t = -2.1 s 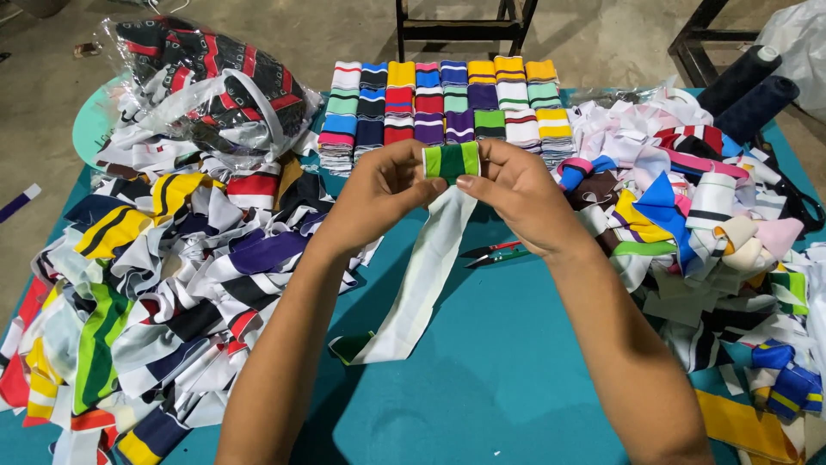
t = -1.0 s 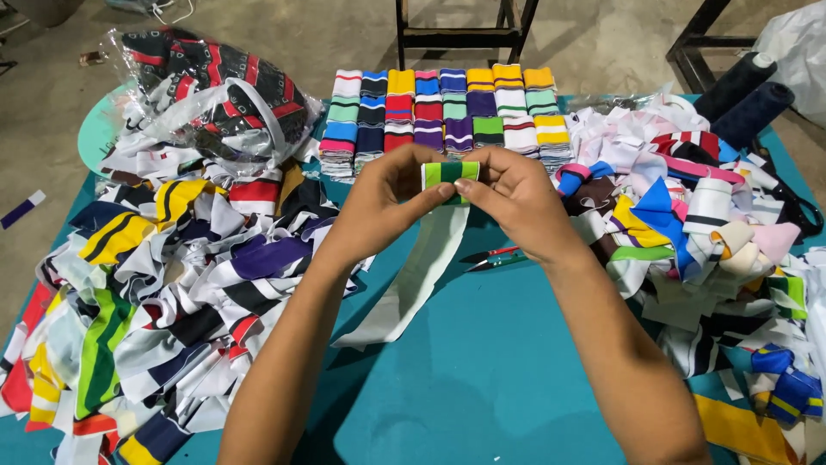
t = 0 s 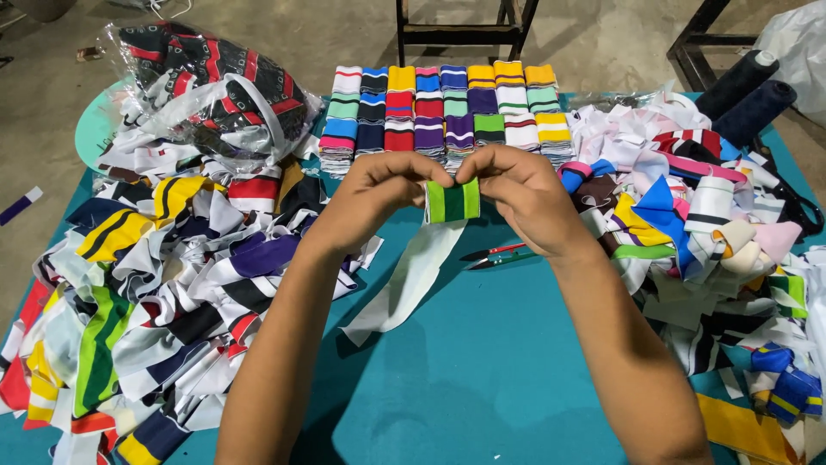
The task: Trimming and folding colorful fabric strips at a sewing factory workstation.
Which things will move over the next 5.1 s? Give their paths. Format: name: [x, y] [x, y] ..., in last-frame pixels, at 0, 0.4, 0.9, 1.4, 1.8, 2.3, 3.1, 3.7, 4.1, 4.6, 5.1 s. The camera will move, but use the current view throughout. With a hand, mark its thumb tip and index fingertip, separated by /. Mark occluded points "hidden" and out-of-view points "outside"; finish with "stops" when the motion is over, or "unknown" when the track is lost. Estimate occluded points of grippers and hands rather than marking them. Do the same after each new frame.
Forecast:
green striped fabric strip: [449, 212] [446, 201] [450, 183] [449, 180] [453, 178] [445, 205] [472, 167] [464, 183] [464, 179] [463, 176] [460, 188]
left hand: [421, 189]/[443, 181] [449, 188]/[455, 171] [452, 182]/[449, 172] [448, 185]/[450, 176] [446, 193]/[454, 177] [422, 172]/[442, 164] [468, 214]/[474, 191] [463, 194]/[462, 190] [461, 191]/[461, 177] [455, 196]/[461, 174] [453, 190]/[459, 167]
right hand: [479, 184]/[459, 178] [470, 187]/[453, 160] [457, 184]/[446, 173] [450, 186]/[442, 167] [460, 176]/[451, 159] [473, 180]/[460, 177] [484, 157]/[477, 145] [474, 177]/[460, 164] [476, 179]/[463, 161] [475, 187]/[463, 170] [504, 167]/[469, 150]

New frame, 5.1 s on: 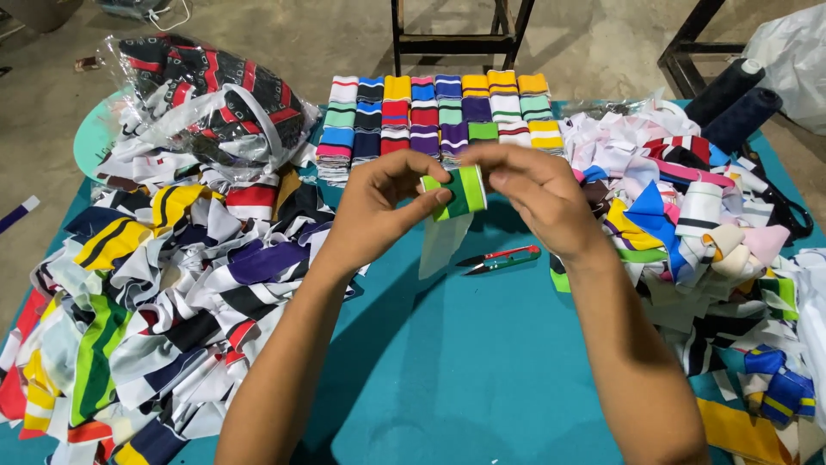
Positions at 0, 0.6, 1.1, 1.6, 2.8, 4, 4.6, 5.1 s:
left hand: [446, 197]/[452, 175] [441, 189]/[453, 168] [446, 200]/[451, 180] [428, 193]/[444, 184] [443, 198]/[450, 180] [437, 190]/[443, 162] stops
right hand: [496, 175]/[462, 158] [448, 201]/[436, 158] [466, 185]/[454, 169] [472, 189]/[456, 181] [459, 192]/[449, 173] [446, 199]/[430, 181] [454, 191]/[447, 176] [454, 185]/[448, 159]

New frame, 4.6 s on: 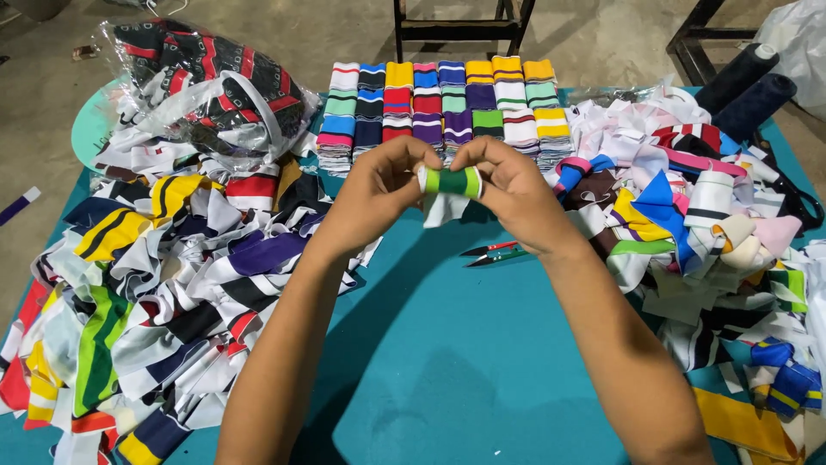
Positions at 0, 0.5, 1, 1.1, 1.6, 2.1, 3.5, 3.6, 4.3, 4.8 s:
green striped fabric strip: [450, 183] [444, 178] [428, 213] [424, 215] [429, 210] [428, 210] [425, 203] [427, 203] [425, 207] [467, 171]
left hand: [436, 177]/[445, 166] [438, 175]/[445, 155] [428, 202]/[422, 203] [419, 203]/[418, 204] [428, 209]/[424, 204] [420, 204]/[420, 203] [418, 200]/[417, 195] [420, 203]/[417, 196] [421, 208]/[422, 201] [424, 204]/[425, 199]
right hand: [457, 179]/[450, 164] [458, 173]/[452, 147] [435, 206]/[429, 196] [430, 207]/[422, 202] [431, 212]/[427, 210] [435, 209]/[431, 208] [438, 203]/[438, 198] [439, 203]/[437, 199] [440, 205]/[436, 200] [485, 166]/[483, 155]

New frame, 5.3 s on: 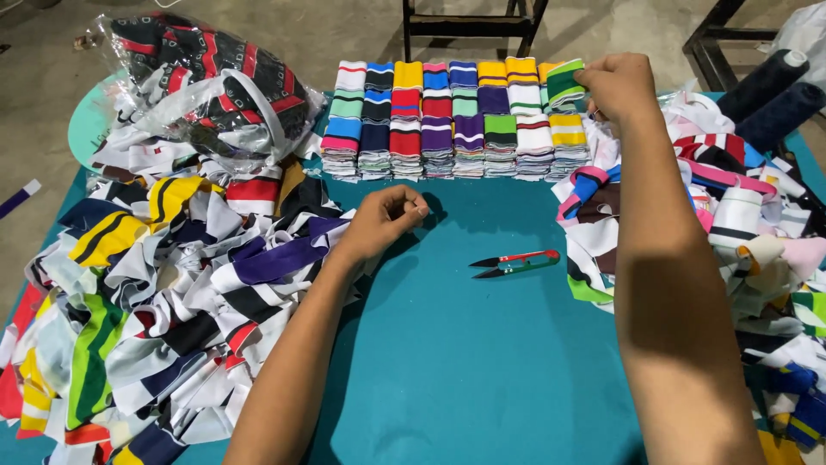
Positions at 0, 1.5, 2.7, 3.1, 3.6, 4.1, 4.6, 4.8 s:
green striped fabric strip: [564, 83] [562, 101] stops
red, white and black fabric strip: [253, 194] [253, 194] [262, 179] [270, 190] [309, 180] [387, 211] [378, 213] [386, 226]
left hand: [426, 209]/[425, 213] [409, 190]/[412, 190] [245, 169]/[250, 177] [249, 188]/[253, 178] [319, 193]/[311, 185] [354, 172]/[348, 164] [267, 153]/[251, 151] [239, 185]/[233, 182]
right hand: [578, 72]/[576, 77] [454, 189]/[449, 192] [436, 205]/[430, 210] [436, 206]/[430, 211] [434, 206]/[426, 201] [403, 246]/[395, 229] [457, 272]/[451, 259] [479, 269]/[470, 251]

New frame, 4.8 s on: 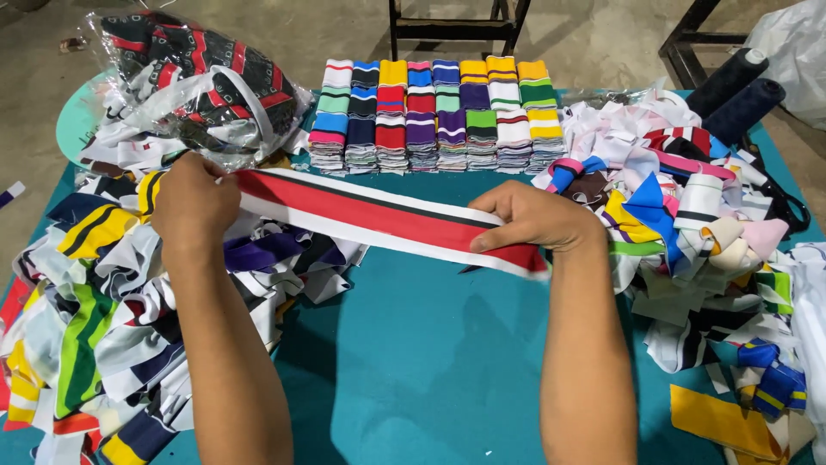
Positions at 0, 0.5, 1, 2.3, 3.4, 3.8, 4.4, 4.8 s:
red, white and black fabric strip: [374, 217] [402, 241] [412, 211] [439, 228] [312, 148] [326, 157] [441, 282] [431, 277]
left hand: [229, 182]/[223, 178] [378, 221]/[368, 177] [388, 217]/[384, 218] [435, 242]/[415, 262] [197, 96]/[165, 54] [199, 91]/[166, 60] [472, 268]/[482, 179] [452, 260]/[456, 258]
right hand: [464, 255]/[455, 239] [448, 256]/[431, 238] [480, 217]/[480, 207] [585, 129]/[567, 102] [486, 253]/[465, 226] [511, 231]/[502, 221] [465, 250]/[459, 249] [468, 211]/[466, 213]

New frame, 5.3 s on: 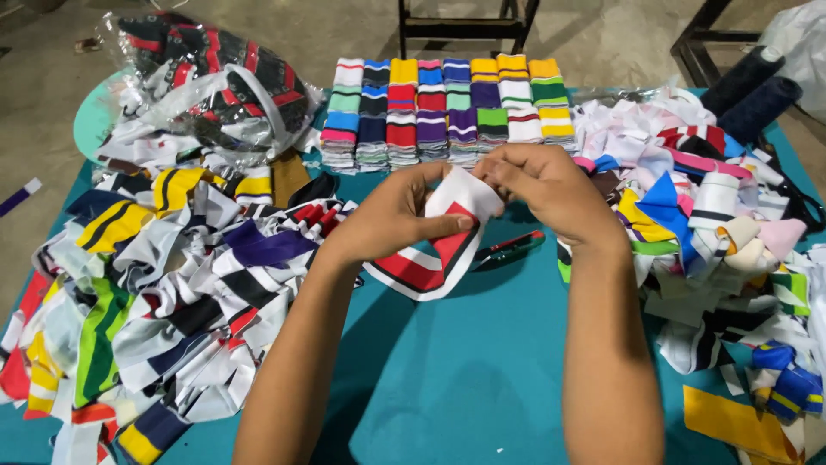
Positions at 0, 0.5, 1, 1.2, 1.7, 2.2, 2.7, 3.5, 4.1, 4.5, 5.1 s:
red, white and black fabric strip: [432, 265] [416, 267] stops
red and green thread snips: [507, 251] [494, 254] [497, 192] [499, 196] [502, 193] stops
left hand: [470, 226]/[479, 194] [455, 210]/[471, 185] [448, 189]/[470, 173] [455, 197]/[466, 161] [461, 201]/[471, 157] [461, 201]/[473, 156] [460, 202]/[471, 155] [458, 201]/[473, 153] [458, 207]/[472, 158] [459, 208]/[474, 159] [467, 208]/[480, 157]
right hand: [484, 166]/[471, 179] [496, 274]/[497, 241] [506, 200]/[489, 205] [515, 179]/[496, 214] [489, 178]/[484, 209] [484, 179]/[481, 209] [481, 179]/[481, 209] [480, 179]/[472, 196] stops

